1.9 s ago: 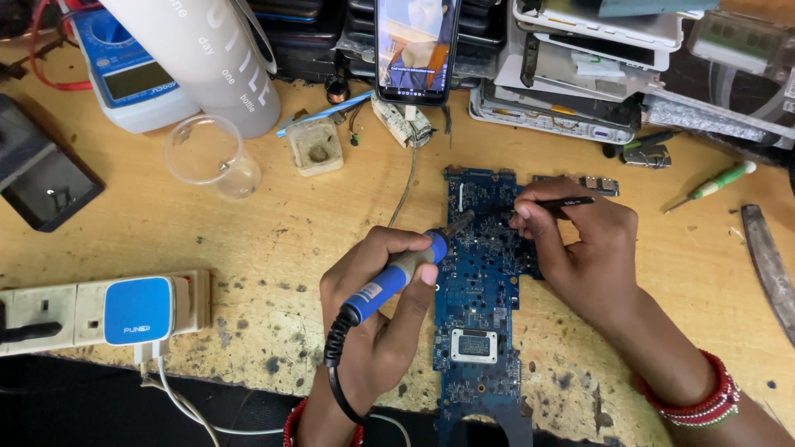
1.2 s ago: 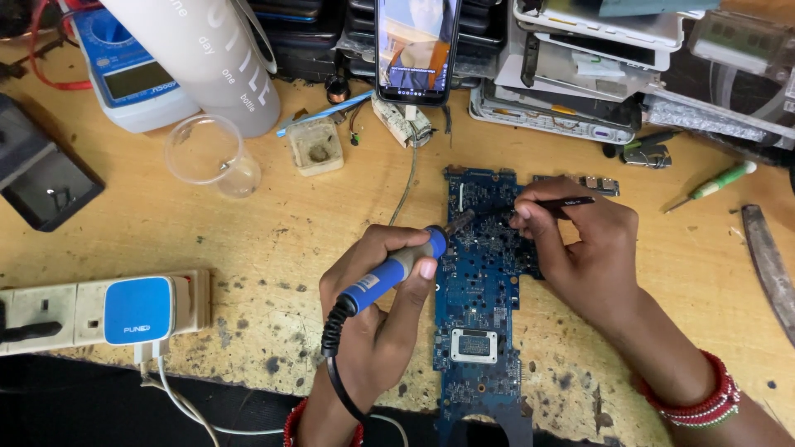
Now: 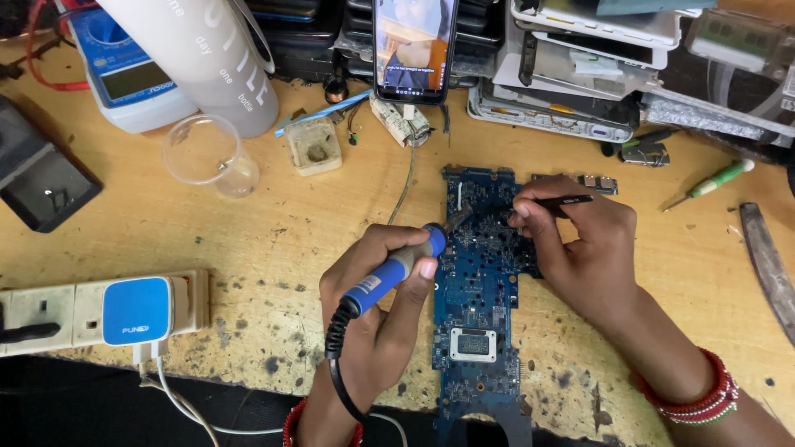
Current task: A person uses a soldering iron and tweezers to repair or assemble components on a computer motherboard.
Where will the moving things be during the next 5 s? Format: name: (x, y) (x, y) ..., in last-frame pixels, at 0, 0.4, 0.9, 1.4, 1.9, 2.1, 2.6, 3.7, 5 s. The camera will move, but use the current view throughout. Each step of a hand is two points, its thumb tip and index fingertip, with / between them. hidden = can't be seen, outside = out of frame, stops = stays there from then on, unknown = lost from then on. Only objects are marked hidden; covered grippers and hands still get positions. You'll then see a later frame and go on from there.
left hand: (429, 266)/(426, 238) (429, 271)/(428, 243) (430, 272)/(428, 245) (427, 268)/(425, 240) (427, 265)/(424, 243) (429, 263)/(422, 246) (427, 255)/(409, 242) stops

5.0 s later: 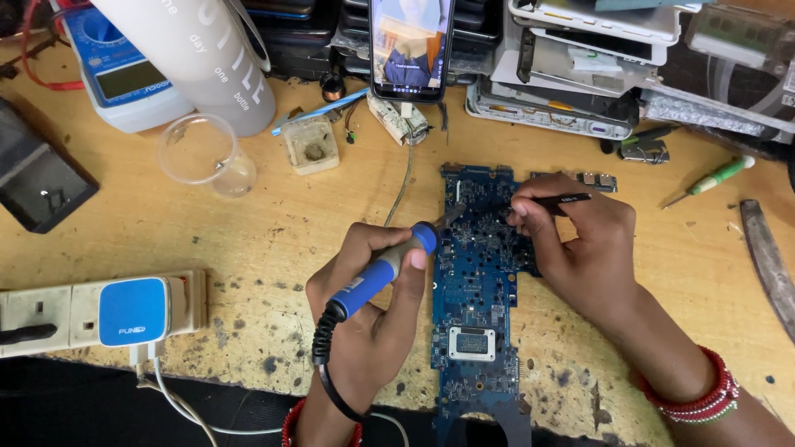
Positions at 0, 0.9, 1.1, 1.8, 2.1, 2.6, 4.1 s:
left hand: (416, 255)/(407, 246) (420, 262)/(419, 250) (423, 264)/(421, 250) (422, 273)/(420, 262) (421, 270)/(418, 262) (419, 269)/(418, 262) (414, 268)/(413, 260)

